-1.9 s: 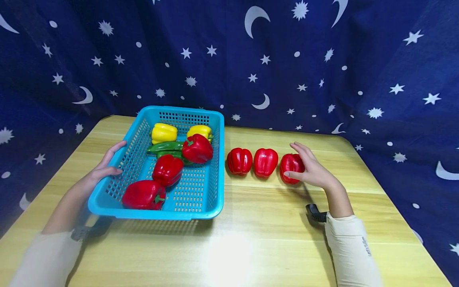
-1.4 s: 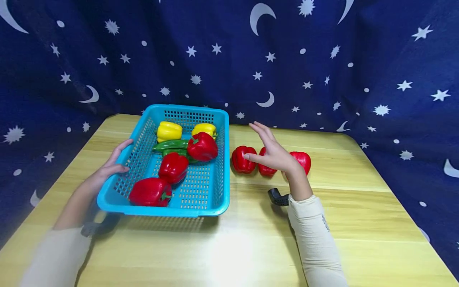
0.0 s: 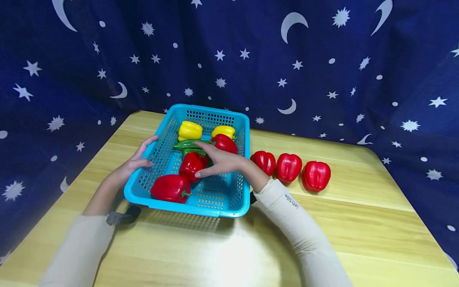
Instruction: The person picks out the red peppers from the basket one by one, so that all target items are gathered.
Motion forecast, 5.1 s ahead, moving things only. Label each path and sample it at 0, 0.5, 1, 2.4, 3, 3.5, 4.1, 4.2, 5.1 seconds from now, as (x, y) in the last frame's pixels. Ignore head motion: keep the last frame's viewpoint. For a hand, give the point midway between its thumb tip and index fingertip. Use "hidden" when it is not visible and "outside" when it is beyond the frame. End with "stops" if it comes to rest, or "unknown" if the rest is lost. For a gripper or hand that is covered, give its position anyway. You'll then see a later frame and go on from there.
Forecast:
right hand: (199, 158) (198, 159) (198, 164) (195, 165) (196, 164) (195, 160) (190, 167) (189, 167) (191, 163)

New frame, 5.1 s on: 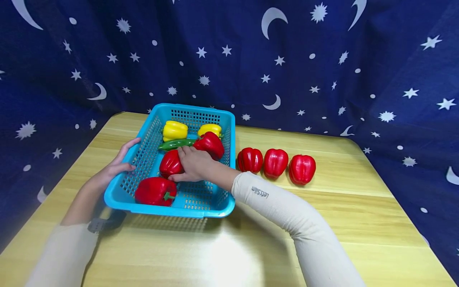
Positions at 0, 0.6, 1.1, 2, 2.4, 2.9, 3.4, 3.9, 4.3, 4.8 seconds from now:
red bell pepper: (171, 164) (174, 164) (178, 159) (188, 150) (199, 157) (227, 159) (244, 165) (252, 174) (248, 180) (248, 184)
right hand: (177, 164) (179, 166) (181, 158) (194, 149) (207, 156) (236, 159) (254, 166) (259, 176) (254, 181) (254, 186)

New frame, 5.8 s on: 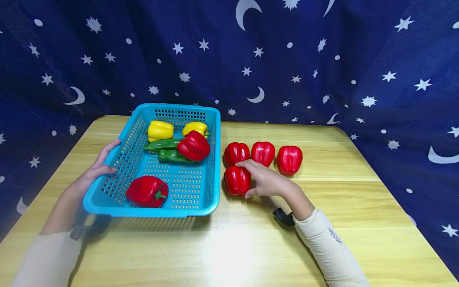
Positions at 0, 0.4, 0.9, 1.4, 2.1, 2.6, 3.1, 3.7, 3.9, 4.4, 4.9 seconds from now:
right hand: (245, 182) (247, 181) (247, 181) (247, 181) (247, 184) (242, 185) (247, 185) (212, 141) (200, 143) (195, 148) (190, 151)

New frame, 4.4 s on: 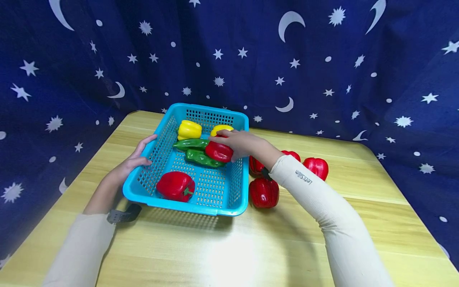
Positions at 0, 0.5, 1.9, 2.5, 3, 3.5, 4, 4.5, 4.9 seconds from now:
red bell pepper: (219, 151) (216, 151) (242, 137) (273, 154) (296, 171) (301, 188) (298, 192) stops
right hand: (224, 150) (219, 153) (246, 137) (280, 154) (303, 175) (308, 189) (304, 192) stops

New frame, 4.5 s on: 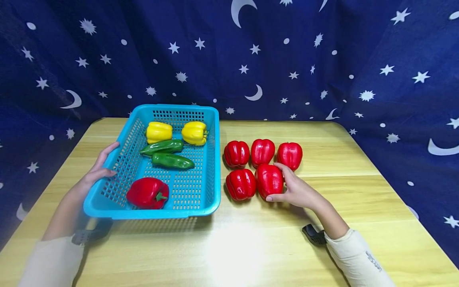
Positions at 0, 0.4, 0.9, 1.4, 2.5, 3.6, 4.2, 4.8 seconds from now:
red bell pepper: (270, 182) (270, 182) (270, 183) (270, 183) (250, 187) stops
right hand: (276, 182) (277, 181) (280, 181) (279, 182) (284, 174) (200, 146) (149, 159) (159, 197)

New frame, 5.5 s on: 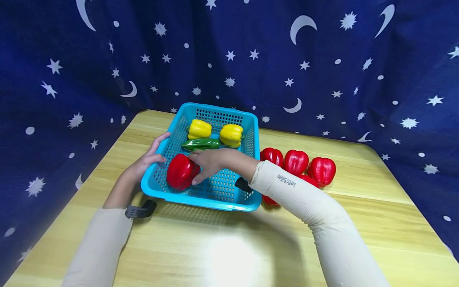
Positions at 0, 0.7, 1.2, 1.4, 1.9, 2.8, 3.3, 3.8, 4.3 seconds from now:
red bell pepper: (182, 172) (177, 177) (178, 176) (178, 174) (186, 169) (204, 152) (226, 148) (252, 142) (281, 152)
right hand: (193, 170) (181, 175) (181, 173) (181, 174) (189, 168) (209, 153) (233, 148) (262, 143) (292, 153)

